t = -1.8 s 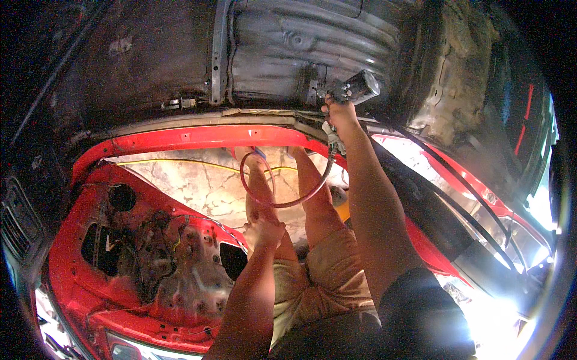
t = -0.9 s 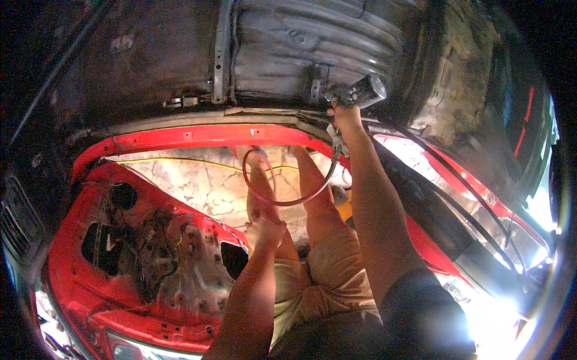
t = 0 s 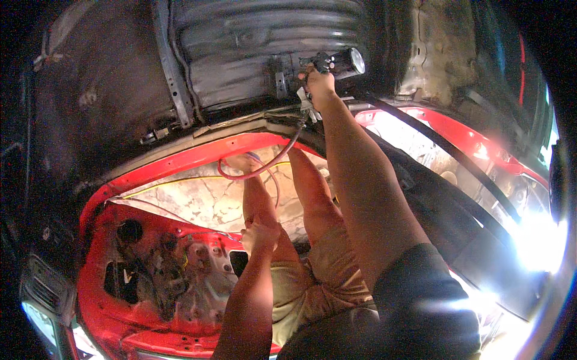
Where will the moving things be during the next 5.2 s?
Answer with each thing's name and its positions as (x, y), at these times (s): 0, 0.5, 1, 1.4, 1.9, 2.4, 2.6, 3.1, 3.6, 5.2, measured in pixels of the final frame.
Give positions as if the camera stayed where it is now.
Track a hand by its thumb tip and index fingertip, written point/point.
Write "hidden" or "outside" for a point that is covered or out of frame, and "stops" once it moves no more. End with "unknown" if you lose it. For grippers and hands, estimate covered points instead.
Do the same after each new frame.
paint spray gun with metal cup and red hose: (330, 64) (324, 82) (322, 84) (322, 88) (312, 98) (313, 90) (309, 83) (320, 77) (329, 81) (337, 98)
left hand: (277, 228)/(253, 220) (277, 225)/(254, 220) (280, 223)/(255, 220) (264, 223)/(243, 214) (238, 213)/(223, 197) (243, 218)/(229, 203) (243, 219)/(228, 205) (243, 226)/(229, 212) (240, 224)/(224, 208) (233, 216)/(219, 200)
right hand: (308, 66)/(302, 73) (295, 85)/(293, 87) (294, 83)/(291, 89) (301, 85)/(293, 91) (293, 90)/(287, 92) (294, 85)/(292, 87) (289, 83)/(290, 86) (298, 77)/(294, 82) (306, 79)/(301, 86) (315, 108)/(319, 106)

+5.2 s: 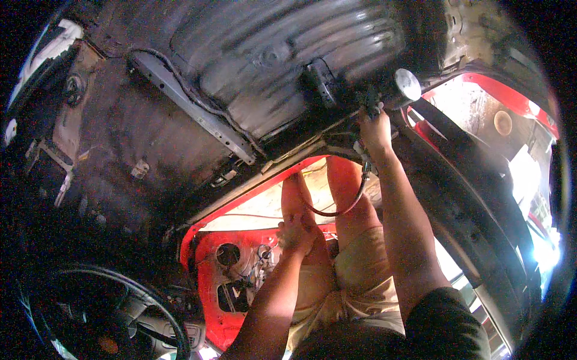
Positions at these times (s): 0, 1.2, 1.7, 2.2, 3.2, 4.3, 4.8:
paint spray gun with metal cup and red hose: (380, 96) (356, 102) (357, 100) (340, 60) (365, 61) (365, 70) (348, 67)
left hand: (313, 227)/(298, 215) outside outside outside outside unknown
right hand: (362, 114)/(365, 109) (333, 98)/(329, 102) (343, 92)/(333, 101) (320, 55)/(309, 65) (346, 53)/(332, 61) (350, 65)/(341, 72) (327, 67)/(326, 73)

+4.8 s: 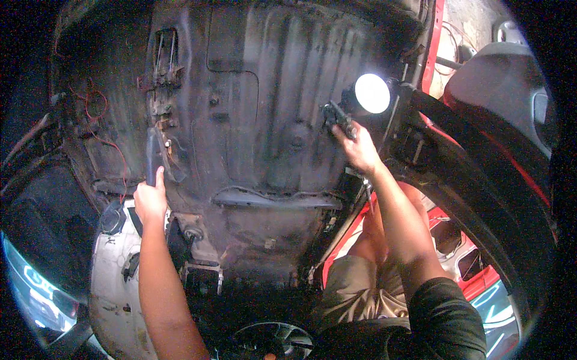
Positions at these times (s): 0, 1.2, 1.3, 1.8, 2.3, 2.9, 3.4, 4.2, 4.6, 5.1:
paint spray gun with metal cup and red hose: (348, 108) (332, 85) (324, 109) (318, 139) (374, 22) (418, 74) (382, 138) (347, 128) (346, 143) (347, 127)
right hand: (333, 130)/(338, 126) (318, 112)/(326, 103) (316, 133)/(323, 126) (313, 163)/(318, 153) (350, 38)/(357, 46) (397, 81)/(398, 87) (366, 149)/(371, 146) (343, 153)/(355, 144) (336, 162)/(349, 152) (336, 148)/(350, 138)

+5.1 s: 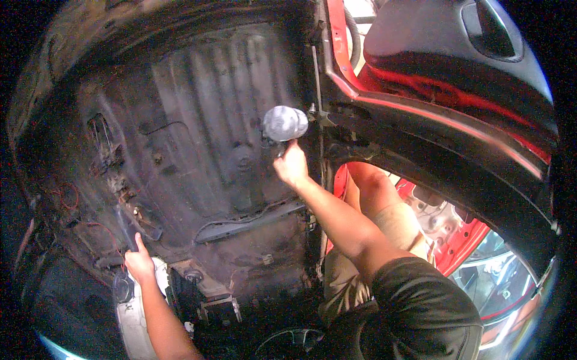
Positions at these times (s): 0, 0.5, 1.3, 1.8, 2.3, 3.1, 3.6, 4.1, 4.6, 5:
paint spray gun with metal cup and red hose: (283, 131) (320, 114) (320, 115) (316, 123) (278, 100) (323, 37) (292, 41) (226, 51) (286, 102) (309, 186)
left hand: (136, 234)/(135, 254) (137, 234)/(138, 254) (138, 234)/(137, 254) (137, 234)/(136, 253) (138, 233)/(135, 253) (138, 234)/(137, 254) (138, 234)/(138, 254) (140, 234)/(139, 253) (138, 234)/(135, 253) (193, 161)/(164, 150)
right hand: (279, 156)/(290, 140) (302, 132)/(308, 136) (304, 135)/(310, 131) (301, 140)/(308, 132) (263, 125)/(275, 111) (303, 44)/(308, 52) (278, 59)/(284, 70) (215, 77)/(231, 84) (274, 132)/(284, 116) (309, 212)/(304, 198)

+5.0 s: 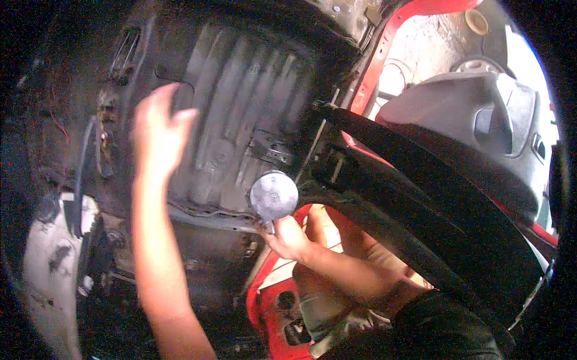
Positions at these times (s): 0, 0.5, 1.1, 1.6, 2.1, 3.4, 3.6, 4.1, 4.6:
paint spray gun with metal cup and red hose: (270, 203) (344, 232) (221, 134) (179, 182) (235, 201) (242, 233) (242, 229) (236, 247) (238, 248)
black seat belt: (442, 180) (376, 201) (186, 316) (383, 210) (415, 189) (327, 285) (314, 297) (317, 316) (336, 295)
left hand: (187, 116)/(171, 89) (268, 127)/(267, 114) (188, 215)/(175, 212) (350, 230)/(342, 218) (389, 236)/(380, 217) (336, 254)/(312, 256) (324, 253)/(301, 255) (282, 288)/(266, 279) (296, 221)/(297, 217)
right hand: (259, 228)/(260, 213) (325, 255)/(320, 239) (231, 160)/(243, 154) (193, 193)/(208, 185) (247, 215)/(260, 205) (260, 243)/(265, 225) (262, 240)/(267, 226) (253, 252)/(261, 242) (254, 253)/(262, 246)

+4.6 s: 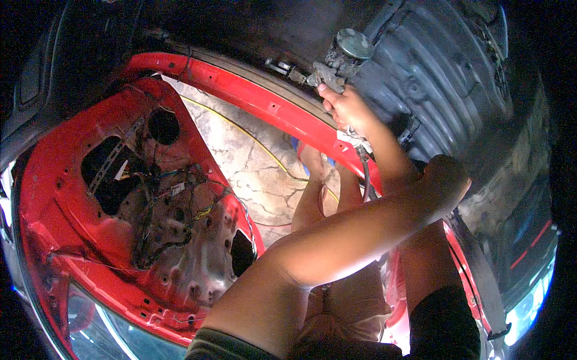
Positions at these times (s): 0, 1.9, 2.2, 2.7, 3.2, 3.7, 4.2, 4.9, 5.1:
paint spray gun with metal cup and red hose: (338, 65) (338, 66) (335, 60) (356, 37) (329, 47) (292, 27) (283, 27) (275, 24) (256, 23)
left hand: (452, 191)/(450, 190) (326, 265)/(308, 237) (333, 258)/(313, 236) (344, 251)/(325, 230) stops
right hand: (319, 86)/(327, 101) (325, 91)/(337, 101) (319, 83)/(336, 94) (338, 62)/(348, 71) (317, 70)/(329, 79) (282, 49)/(293, 58) (274, 47)/(283, 56) (266, 41)/(277, 50) (251, 45)/(264, 51)

